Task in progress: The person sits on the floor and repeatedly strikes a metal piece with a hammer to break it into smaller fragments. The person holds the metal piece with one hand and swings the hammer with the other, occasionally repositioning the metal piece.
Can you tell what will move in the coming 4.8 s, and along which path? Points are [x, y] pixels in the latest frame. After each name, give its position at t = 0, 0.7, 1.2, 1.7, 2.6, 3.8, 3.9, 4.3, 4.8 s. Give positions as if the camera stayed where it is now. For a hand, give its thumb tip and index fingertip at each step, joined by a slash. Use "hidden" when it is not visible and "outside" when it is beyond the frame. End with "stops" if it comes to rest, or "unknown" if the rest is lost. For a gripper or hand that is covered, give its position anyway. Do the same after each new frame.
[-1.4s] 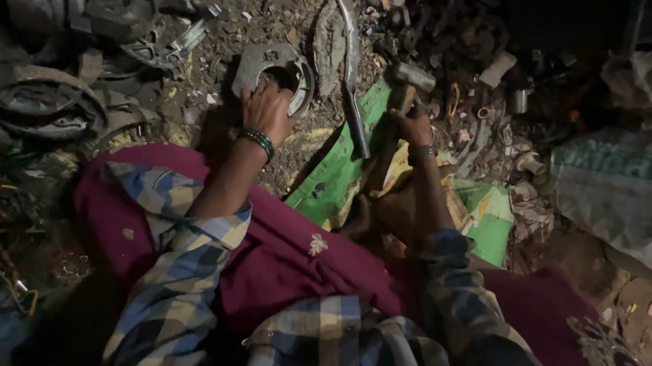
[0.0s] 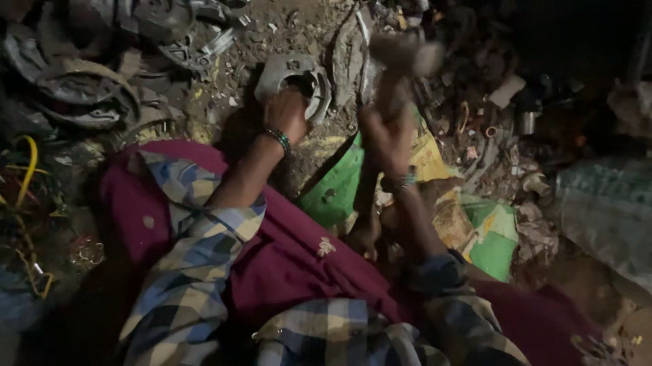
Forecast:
hammer with wooden handle: [393, 89] [420, 78] [355, 96] [367, 99] [387, 92] [362, 107] [369, 104] [408, 104] [515, 95]
right hand: [371, 110]/[387, 93] [388, 102]/[408, 81] [341, 113]/[360, 87] [358, 117]/[371, 100] [367, 113]/[377, 99] [345, 123]/[360, 109] [352, 122]/[364, 107] [361, 120]/[383, 101] [460, 100]/[482, 92]

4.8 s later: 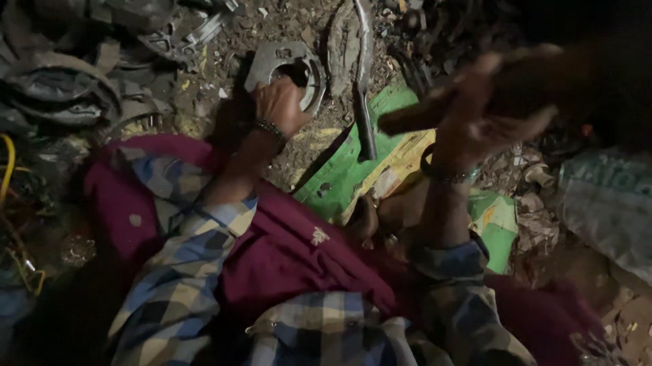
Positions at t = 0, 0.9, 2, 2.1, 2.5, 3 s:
hammer with wooden handle: [520, 86] [341, 86] [518, 80] [483, 91] [410, 66] [352, 104]
left hand: [305, 115]/[295, 108] [305, 112]/[296, 107] [305, 112]/[296, 103] [305, 113]/[295, 104] [309, 109]/[297, 95] [310, 106]/[295, 94]
right hand: [461, 91]/[484, 83] [334, 101]/[352, 69] [443, 85]/[477, 71] [396, 106]/[427, 85] [381, 104]/[393, 84] [340, 127]/[353, 105]

